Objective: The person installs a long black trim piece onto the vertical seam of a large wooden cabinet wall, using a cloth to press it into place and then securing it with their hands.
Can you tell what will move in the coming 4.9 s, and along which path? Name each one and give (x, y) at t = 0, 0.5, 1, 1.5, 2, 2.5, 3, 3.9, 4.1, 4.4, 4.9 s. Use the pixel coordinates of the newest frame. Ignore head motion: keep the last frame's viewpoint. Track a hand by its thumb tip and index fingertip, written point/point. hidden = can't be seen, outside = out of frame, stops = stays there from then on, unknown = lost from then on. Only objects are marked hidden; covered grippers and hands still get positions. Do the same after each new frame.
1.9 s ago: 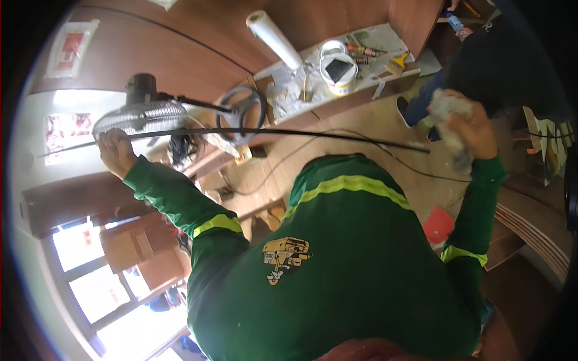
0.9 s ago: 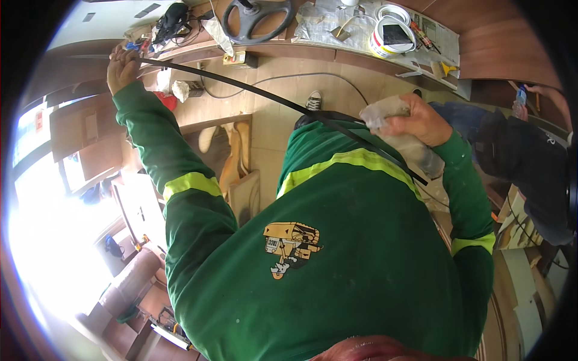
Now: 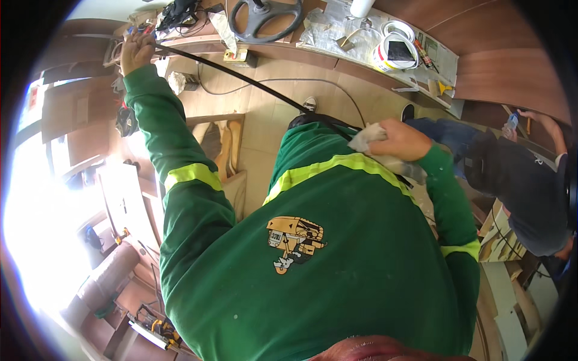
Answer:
long black trim strip: (253, 82) (249, 75) (239, 66) (274, 82) (282, 88) (287, 95) (293, 99) (296, 102) (296, 99) stops
whitish cloth rag: (375, 147) (334, 115) (321, 102) (346, 111) (368, 115) (369, 147) (374, 154) (380, 158) (373, 151) (378, 152) (366, 144)
left hand: (129, 34)/(131, 34) (193, 53)/(200, 48) (253, 72)/(262, 62) (274, 82)/(286, 76) (265, 82)/(275, 76) (262, 86)/(276, 87) (261, 84)/(272, 90) (262, 80)/(269, 86) (262, 78)/(267, 83) stops
right hand: (370, 149)/(366, 144) (315, 106)/(314, 106) (304, 93)/(308, 96) (327, 97)/(322, 99) (352, 105)/(345, 99) (352, 139)/(353, 136) (359, 147)/(354, 142) (373, 162)/(372, 156) (366, 152)/(366, 146) (371, 156)/(372, 153) (352, 138)/(355, 138)

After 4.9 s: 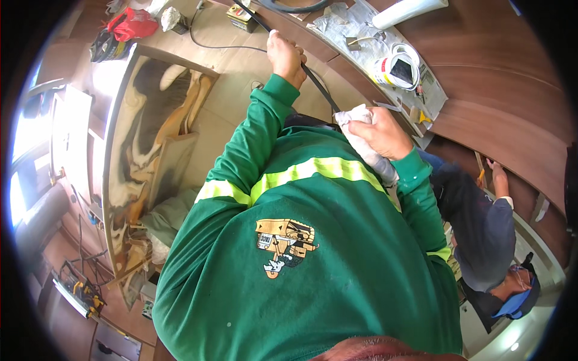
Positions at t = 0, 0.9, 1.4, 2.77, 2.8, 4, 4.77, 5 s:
long black trim strip: (303, 68) (304, 69) (300, 69) (268, 41) (267, 41) (252, 22) outside outside
whitish cloth rag: (361, 137) (359, 138) (354, 135) (328, 105) (335, 115) (324, 100) (277, 71) (234, 30)
left hand: (277, 32)/(285, 40) (284, 51)/(304, 62) (281, 52)/(300, 62) (242, 19)/(253, 25) (241, 19)/(252, 25) (232, 5)/(240, 7) outside outside
right hand: (351, 127)/(351, 128) (347, 125)/(350, 130) (344, 117)/(349, 123) (309, 82)/(308, 88) (319, 95)/(315, 99) (310, 84)/(308, 87) (261, 60)/(263, 61) (218, 17)/(224, 22)

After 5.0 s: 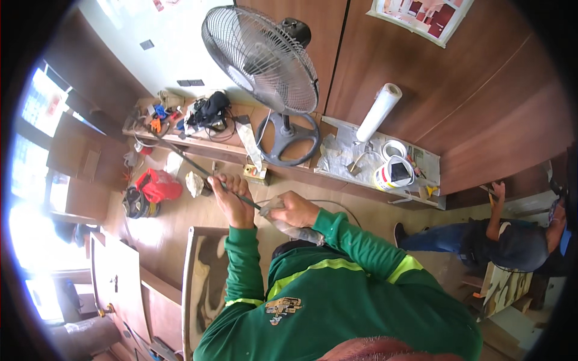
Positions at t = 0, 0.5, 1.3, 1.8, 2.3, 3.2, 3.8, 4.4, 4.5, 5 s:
long black trim strip: (230, 190) (180, 188) (148, 150) (148, 146) (134, 127) (137, 135) (141, 128) (136, 142) (138, 143) (137, 149)
whitish cloth rag: (284, 222) (254, 202) (389, 0) outside outside outside outside outside outside outside
left hand: (209, 178)/(223, 181) (157, 184)/(177, 178) (103, 144)/(130, 131) (89, 151)/(115, 136) (97, 128)/(113, 115) (104, 133)/(117, 123) (109, 124)/(122, 116) (105, 142)/(116, 131) (107, 142)/(118, 133) (106, 147)/(116, 137)
right hand: (270, 215)/(273, 215) (250, 206)/(248, 194) outside outside outside outside outside outside outside outside

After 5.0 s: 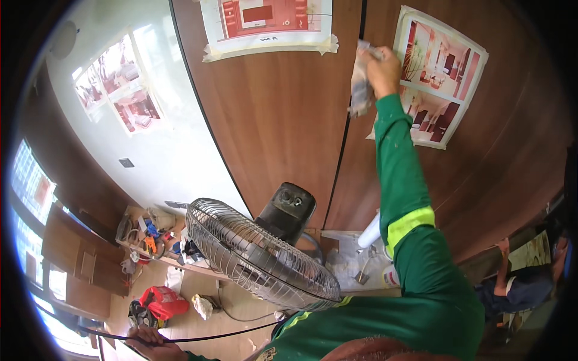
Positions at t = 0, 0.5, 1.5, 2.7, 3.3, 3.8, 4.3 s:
long black trim strip: (161, 341) (159, 335) (162, 350) (164, 355) (166, 350) (168, 355) (169, 355)
whitish cloth rag: (360, 79) (361, 74) (355, 68) (230, 90) (227, 76) (230, 86) (234, 94)
left hand: (127, 340)/(132, 328) (124, 334)/(130, 324) (131, 352)/(135, 341) outside/(150, 353) (146, 355)/(154, 348) outside/(155, 353) outside/(154, 353)
right hand: (362, 51)/(372, 54) (362, 45)/(369, 48) (359, 40)/(366, 43) (205, 77)/(212, 67) (201, 62)/(209, 55) (204, 71)/(209, 63) (210, 80)/(212, 72)

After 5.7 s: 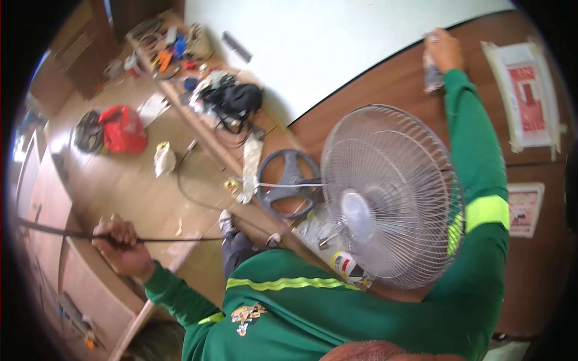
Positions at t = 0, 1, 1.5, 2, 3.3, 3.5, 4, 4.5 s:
long black trim strip: (131, 240) (190, 316) (319, 348) (386, 300) (441, 311) (451, 319) (442, 328) (425, 336)
whitish cloth rag: (431, 65) (497, 218) (361, 304) (337, 325) (348, 345) (341, 344) (429, 360) (440, 354)
left hand: (93, 247)/(109, 232) (154, 339)/(172, 312) (317, 357)/(322, 338) (379, 313)/(378, 307) (438, 316)/(439, 311) (452, 323)/(451, 317) (440, 330)/(437, 329) (420, 338)/(418, 337)
right hand: (431, 34)/(437, 30) (522, 220)/(525, 217) (380, 297)/(379, 294) (351, 321)/(350, 320) (356, 343)/(355, 343) (359, 340)/(358, 338) (439, 357)/(438, 357) (454, 353)/(449, 351)

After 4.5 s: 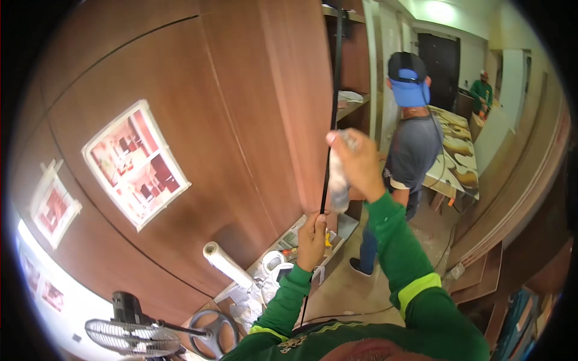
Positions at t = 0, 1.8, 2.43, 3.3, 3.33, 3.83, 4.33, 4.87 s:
long black trim strip: (323, 204) (305, 224) (270, 195) (275, 208) (271, 209) (243, 215) (240, 221) (292, 243)
whitish cloth rag: (339, 173) (481, 205) (366, 240) (329, 266) (327, 267) (347, 273) (337, 272) (315, 263)
left hand: (322, 217)/(328, 215) (302, 196)/(309, 196) (240, 148)/(246, 140) (216, 125)/(222, 113) (208, 123)/(213, 111) (136, 123)/(145, 110) (151, 147)/(152, 131) (250, 220)/(258, 213)
right hand: (332, 135)/(336, 145) (493, 172)/(481, 183) (372, 223)/(366, 219) (320, 251)/(318, 248) (323, 255)/(320, 253) (343, 265)/(342, 261) (335, 264)/(332, 259) (312, 264)/(308, 259)

